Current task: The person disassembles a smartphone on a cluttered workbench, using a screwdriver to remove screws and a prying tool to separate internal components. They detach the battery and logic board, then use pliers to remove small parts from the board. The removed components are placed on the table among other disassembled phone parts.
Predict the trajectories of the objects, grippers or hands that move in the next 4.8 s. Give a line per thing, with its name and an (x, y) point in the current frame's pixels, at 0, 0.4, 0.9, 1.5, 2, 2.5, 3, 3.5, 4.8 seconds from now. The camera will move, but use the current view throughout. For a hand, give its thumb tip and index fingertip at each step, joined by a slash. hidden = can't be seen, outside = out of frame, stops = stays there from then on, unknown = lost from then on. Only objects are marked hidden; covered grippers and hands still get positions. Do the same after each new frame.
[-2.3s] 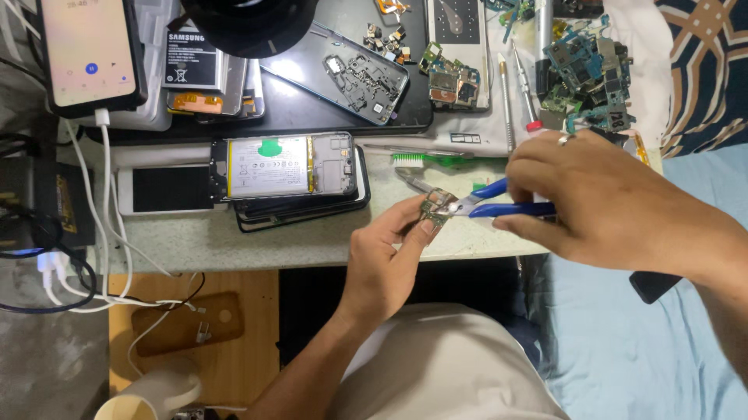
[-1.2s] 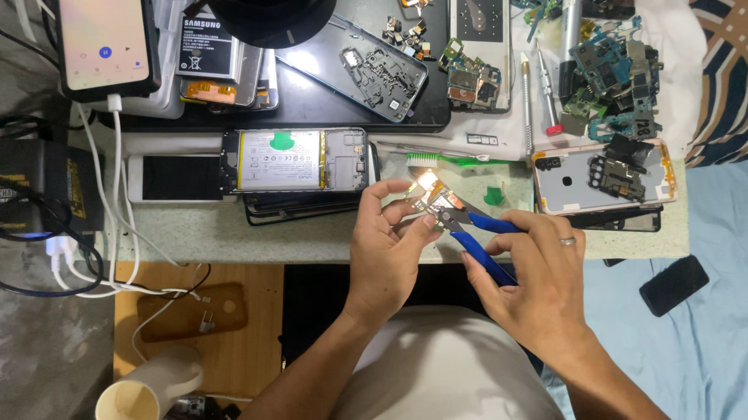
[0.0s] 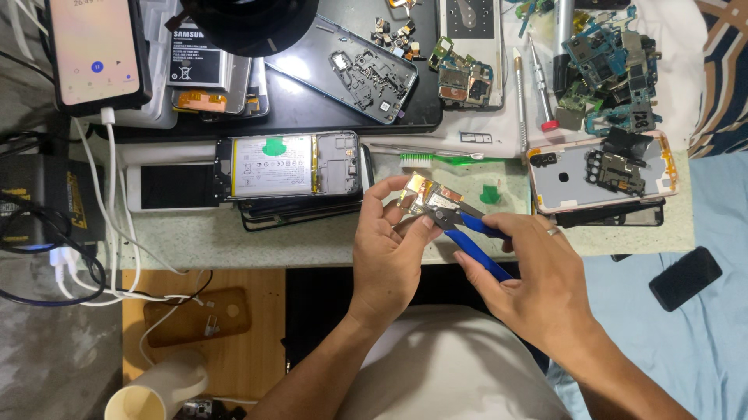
small phone logic board: (425, 198) (433, 200) (434, 197) (434, 197) (436, 199) (443, 203) (445, 204) (436, 212) (416, 220)
left hand: (427, 218)/(409, 178) (403, 192)/(428, 175) (398, 190)/(429, 181) (398, 190)/(428, 180) (402, 193)/(432, 181) (408, 192)/(438, 186) (415, 193)/(442, 185) (400, 195)/(442, 162) (389, 182)/(435, 180)
right hand: (464, 259)/(490, 218) (470, 259)/(492, 219) (472, 264)/(495, 221) (466, 254)/(484, 213) (472, 252)/(487, 215) (477, 256)/(486, 219) (485, 257)/(483, 223) (475, 264)/(479, 239) (461, 258)/(483, 240)

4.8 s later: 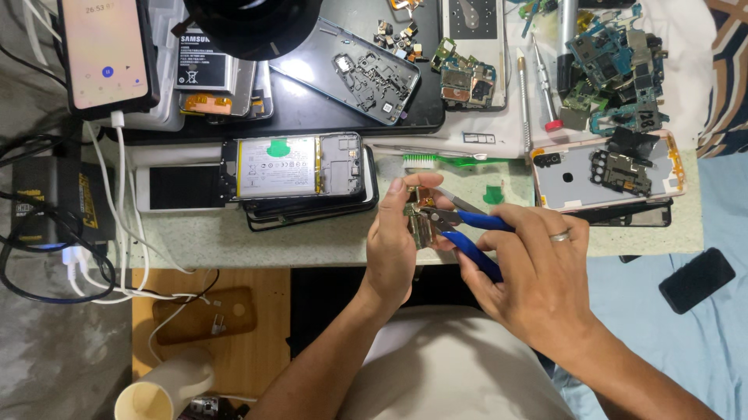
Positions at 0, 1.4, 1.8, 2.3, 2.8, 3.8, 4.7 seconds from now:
blue-handled cutting pliers: (469, 232) (479, 232) (486, 224) (490, 222) (489, 231) (492, 246) (490, 251)
left hand: (393, 182)/(439, 180) (410, 185)/(449, 203) (416, 183)/(454, 207) (412, 181)/(453, 197) (399, 175)/(444, 178) (406, 181)/(455, 196) (418, 186)/(465, 212)
right hand: (465, 257)/(486, 239) (481, 254)/(483, 214) (488, 244)/(484, 213) (493, 246)/(519, 226) (489, 257)/(517, 248) (504, 270)/(519, 273) (508, 267)/(508, 275)

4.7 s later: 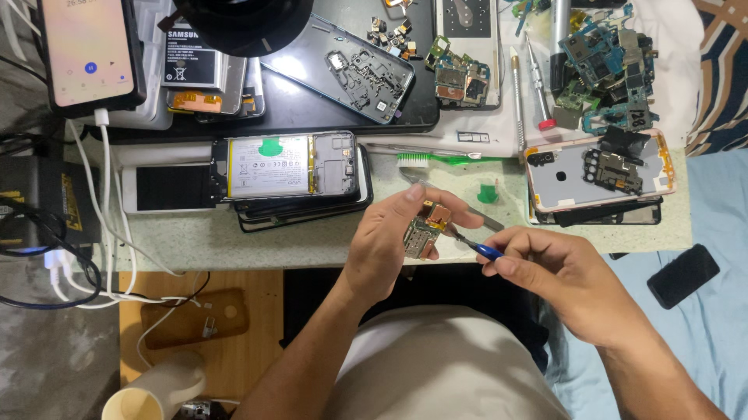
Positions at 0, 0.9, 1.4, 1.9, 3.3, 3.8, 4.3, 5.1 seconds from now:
small phone logic board: (424, 229) (428, 233) (426, 229) (437, 232) (427, 194) stops
blue-handled cutting pliers: (485, 250) (494, 254) (491, 245) (496, 247) (480, 223) (486, 221) (492, 225) (483, 224)
left hand: (414, 185)/(462, 211) (419, 182)/(454, 203) (406, 178)/(450, 199) (430, 194)/(459, 199) (435, 202)/(440, 185) stops
right hand: (503, 265)/(503, 274) (485, 267)/(514, 261) (489, 271)/(514, 264) (487, 264)/(509, 232) (490, 239)/(477, 219) (503, 226)/(482, 227) (512, 220)/(490, 235) (502, 234)/(479, 220)

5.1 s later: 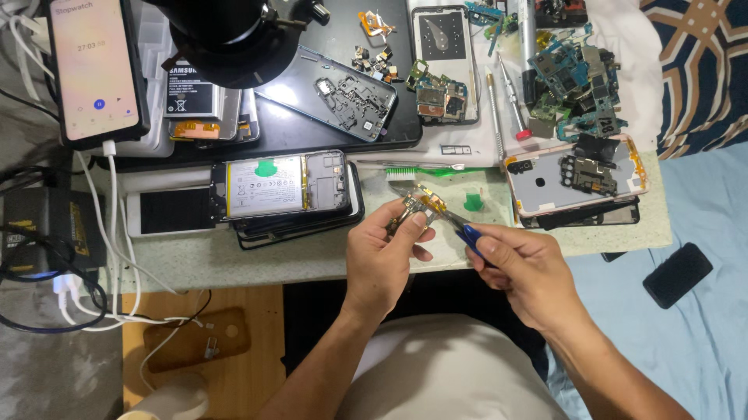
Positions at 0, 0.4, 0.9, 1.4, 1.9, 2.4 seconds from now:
small phone logic board: (414, 208) (415, 207) (412, 204) (393, 185) (331, 147) (316, 134)
blue-handled cutting pliers: (469, 234) (471, 230) (475, 232) (468, 226) (438, 232) (388, 233)
left hand: (421, 216)/(428, 202) (423, 218)/(424, 194) (422, 209)/(411, 173) (403, 189)/(383, 154) (322, 157)/(320, 134) (320, 156)/(304, 123)
right hand: (486, 243)/(465, 231) (491, 243)/(471, 231) (497, 222)/(478, 233) (486, 232)/(467, 239) (446, 251)/(443, 245) (391, 251)/(395, 231)

